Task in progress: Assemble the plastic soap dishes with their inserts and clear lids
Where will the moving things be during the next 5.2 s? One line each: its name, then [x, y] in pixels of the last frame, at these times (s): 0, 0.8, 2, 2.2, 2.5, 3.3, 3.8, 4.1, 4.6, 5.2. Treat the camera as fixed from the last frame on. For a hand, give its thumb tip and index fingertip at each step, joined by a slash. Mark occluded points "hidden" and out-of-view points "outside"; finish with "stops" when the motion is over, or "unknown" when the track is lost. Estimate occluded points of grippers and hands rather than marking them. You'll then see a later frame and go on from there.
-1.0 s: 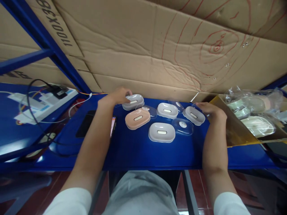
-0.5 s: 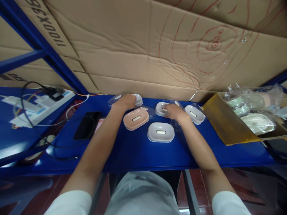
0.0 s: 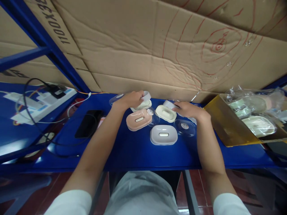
gray slotted soap dish insert: [143, 97] [149, 100] stops
peach slotted soap dish insert: [139, 119] [142, 119] [140, 105] [139, 104] [137, 104] [137, 107] stops
gray slotted soap dish insert: [170, 106] [168, 113] [168, 113] [168, 113] [168, 113] [168, 113] [171, 113] [167, 142] [163, 139] [158, 142]
gray slotted soap dish insert: [164, 135] [164, 135] [163, 137] [165, 133] [186, 108] [188, 105] stops
cream soap dish base: hidden hidden [138, 130] [138, 130] [138, 130] [132, 128] [131, 131] [130, 131] [133, 141] [137, 151]
cream soap dish base: hidden hidden hidden [164, 146] [164, 146] [164, 146] [165, 136] [158, 137] stops
left hand: [142, 99]/[144, 97] [141, 122]/[142, 121] [141, 115]/[146, 109] [138, 114]/[144, 107] [134, 114]/[143, 106] [139, 143]/[140, 135] [158, 150]/[159, 138] [147, 149]/[150, 138] [133, 153]/[136, 146] [130, 163]/[134, 159]
right hand: [173, 108]/[171, 107] [190, 118]/[190, 115] [163, 146]/[159, 139] [166, 141]/[162, 134] [184, 113]/[181, 108] [165, 130]/[161, 125] [174, 121]/[173, 117] [174, 158]/[170, 153] [171, 155]/[165, 149] [168, 157]/[161, 152]

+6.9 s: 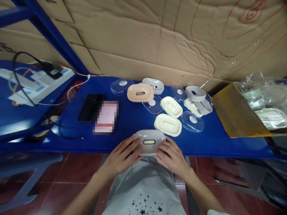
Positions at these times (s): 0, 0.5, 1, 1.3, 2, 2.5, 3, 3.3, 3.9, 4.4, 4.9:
gray slotted soap dish insert: [149, 142] [154, 143] [155, 143] [155, 143] [158, 144] [166, 138] [166, 139] [167, 139] [143, 130] [135, 119] [135, 119]
cream soap dish base: [168, 124] [168, 124] [168, 124] [168, 124] [168, 124] [168, 124] [168, 124] [168, 124] [174, 119] [177, 133] [164, 141]
clear lid with sticker: [152, 104] [152, 104] [152, 104] [152, 104] [152, 104] [152, 104] [152, 104] [152, 104] [152, 104] [152, 104] [163, 109]
clear lid with sticker: [193, 121] [193, 121] [193, 121] [193, 121] [192, 121] [181, 139] [166, 137] [166, 137] [143, 128] [135, 116] [135, 116]
left hand: [140, 154]/[142, 149] [143, 156]/[146, 151] [145, 157]/[145, 151] [144, 156]/[145, 151] [149, 155]/[149, 151] [159, 153]/[161, 144] [157, 150]/[160, 140] [160, 150]/[162, 138] [138, 139]/[138, 129] [165, 152]/[170, 143] [150, 148]/[156, 146]
right hand: [158, 153]/[154, 153] [162, 156]/[159, 154] [164, 157]/[162, 152] [165, 156]/[162, 147] [192, 132]/[196, 120] [187, 150]/[190, 137] [174, 150]/[174, 140] [172, 151]/[176, 141] [175, 134]/[172, 123] [181, 125]/[175, 120] [168, 121]/[169, 121]

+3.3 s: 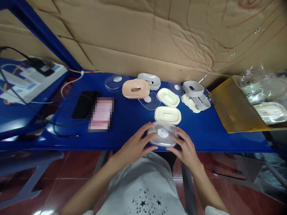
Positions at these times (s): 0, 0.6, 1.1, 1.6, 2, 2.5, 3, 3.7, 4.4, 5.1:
peach slotted soap dish insert: [136, 89] [136, 89] [136, 89] [136, 89] [136, 89] [136, 89] [130, 93] [160, 135] [158, 138] [158, 138]
gray slotted soap dish insert: [163, 136] [138, 126] [130, 116] stops
cream soap dish base: [168, 115] [168, 115] [171, 127] [157, 136] [156, 134] [157, 134] [156, 135] hidden hidden hidden
clear lid with sticker: [149, 100] [149, 100] [149, 100] [158, 105] [183, 121] [180, 118] [184, 120] [184, 120] [185, 124] [158, 136]
clear lid with sticker: [163, 133] [138, 124] [130, 113] stops
left hand: [157, 147]/[158, 134] [134, 135]/[133, 126] [162, 148]/[166, 139] [146, 144]/[152, 143] [146, 141]/[150, 139] [147, 142]/[149, 138] [148, 144]/[150, 139] [148, 143]/[152, 138] [149, 146]/[150, 141] [151, 149]/[152, 135]
right hand: [169, 147]/[172, 137] [171, 130]/[168, 119] [177, 121]/[171, 117] [164, 118]/[165, 117] [198, 124]/[198, 119] [178, 113]/[177, 106] [147, 98]/[143, 97] [169, 151]/[165, 144] [185, 132]/[187, 121] [162, 150]/[162, 138]

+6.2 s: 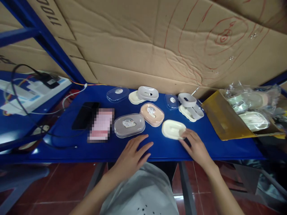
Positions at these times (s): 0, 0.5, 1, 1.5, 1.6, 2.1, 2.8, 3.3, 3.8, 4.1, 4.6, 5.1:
gray slotted soap dish insert: [196, 112] [196, 112] [205, 123] [159, 142] [158, 142] [161, 142] [156, 144] [156, 145] [183, 129] [165, 105] stops
gray slotted soap dish insert: [187, 100] [187, 100] [187, 100] [187, 100] [187, 100] [187, 100] [187, 100] [187, 100] [187, 100] [187, 100] [187, 100] [187, 114]
cream soap dish base: [174, 130] [156, 145] [161, 146] [159, 154] [158, 154] hidden hidden hidden hidden hidden hidden hidden
cream soap dish base: [187, 113] [187, 113] [187, 113] [187, 113] [187, 113] [187, 113] [187, 113] [187, 113] [187, 113] [187, 113] [170, 136] [156, 144]
clear lid with sticker: [172, 102] [172, 102] [172, 102] [172, 102] [172, 102] [172, 102] [175, 137] [156, 144] [184, 128] [166, 103] stops
left hand: [147, 152]/[152, 144] [143, 155]/[148, 150] [148, 155]/[151, 151] [148, 155]/[150, 139] [148, 155]/[150, 142] [154, 155]/[156, 148] [151, 155]/[153, 141] [146, 157]/[148, 145] [144, 153]/[147, 141] [143, 152]/[148, 143] [152, 159]/[157, 148] [145, 157]/[154, 155]
right hand: [180, 141]/[179, 137] [169, 115]/[170, 107] [200, 129]/[201, 124] [173, 155]/[162, 151] [173, 155]/[161, 151] [174, 147]/[170, 139] [181, 148]/[184, 138] [164, 157]/[162, 148] [186, 139]/[189, 131] [181, 126]/[183, 113] [179, 156]/[175, 145] [187, 119]/[191, 115]

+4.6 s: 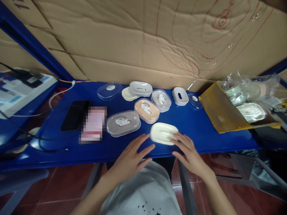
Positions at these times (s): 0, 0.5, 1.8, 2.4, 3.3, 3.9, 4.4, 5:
peach slotted soap dish insert: [147, 110] [147, 110] [147, 110] [147, 110] [147, 110] [147, 110] [147, 110] [158, 102]
gray slotted soap dish insert: [123, 124] [123, 124] [123, 124] [123, 124] [123, 124] [123, 124] [124, 124] [159, 118]
gray slotted soap dish insert: [180, 96] [185, 109] [149, 143] [151, 143] [154, 144] [156, 145] [186, 115] [197, 115]
cream soap dish base: [165, 134] [151, 142] hidden hidden hidden hidden hidden hidden
clear lid with sticker: [146, 108] [146, 108] [146, 108] [146, 108] [146, 108] [146, 108] [146, 108] [158, 100]
clear lid with sticker: [123, 121] [123, 121] [123, 121] [123, 121] [123, 121] [123, 121] [124, 122] [159, 115]
clear lid with sticker: [195, 101] [195, 101] [195, 101] [192, 128] [155, 142] [156, 142] [187, 113] [198, 112]
left hand: [149, 157]/[154, 146] [142, 155]/[151, 153] [141, 153]/[144, 146] [143, 153]/[147, 149] [150, 156]/[151, 144] [150, 155]/[152, 145] [127, 136]/[127, 125] [153, 131]/[162, 120]
right hand: [177, 152]/[172, 141] [185, 115]/[188, 110] [184, 126]/[182, 117] [195, 138]/[194, 130] [163, 154]/[163, 139] [163, 155]/[162, 140] [188, 124]/[191, 111] [165, 106]/[163, 99]

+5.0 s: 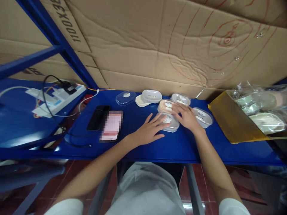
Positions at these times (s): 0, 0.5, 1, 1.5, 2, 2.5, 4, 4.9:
gray slotted soap dish insert: [152, 96] [152, 98] [151, 113] [158, 117] [158, 122] [170, 135] [161, 136] [165, 130]
peach slotted soap dish insert: [168, 107] [184, 110] stops
gray slotted soap dish insert: [168, 122] [175, 121] [187, 124] stops
cream soap dish base: [142, 101] [142, 101] [142, 101] [142, 101] [137, 109] [135, 133] hidden hidden
clear lid with sticker: [126, 98] [126, 98] [126, 98] [126, 98] [126, 98] [126, 98] [127, 97] [145, 150]
clear lid with sticker: [168, 106] [184, 108] stops
clear lid with sticker: [168, 120] [175, 120] [186, 121] stops
left hand: [162, 135]/[170, 125] [146, 104]/[148, 100] [147, 124]/[148, 121] [145, 117]/[153, 114] [140, 118]/[141, 113] [138, 142]/[140, 140] [130, 101]/[127, 93] [141, 160]/[148, 147]
right hand: [174, 111]/[172, 105] [161, 123]/[159, 115] [161, 122]/[160, 107] [165, 123]/[159, 116] [160, 135]/[160, 124] [172, 148]/[171, 138] [167, 147]/[164, 140] [170, 141]/[165, 133]

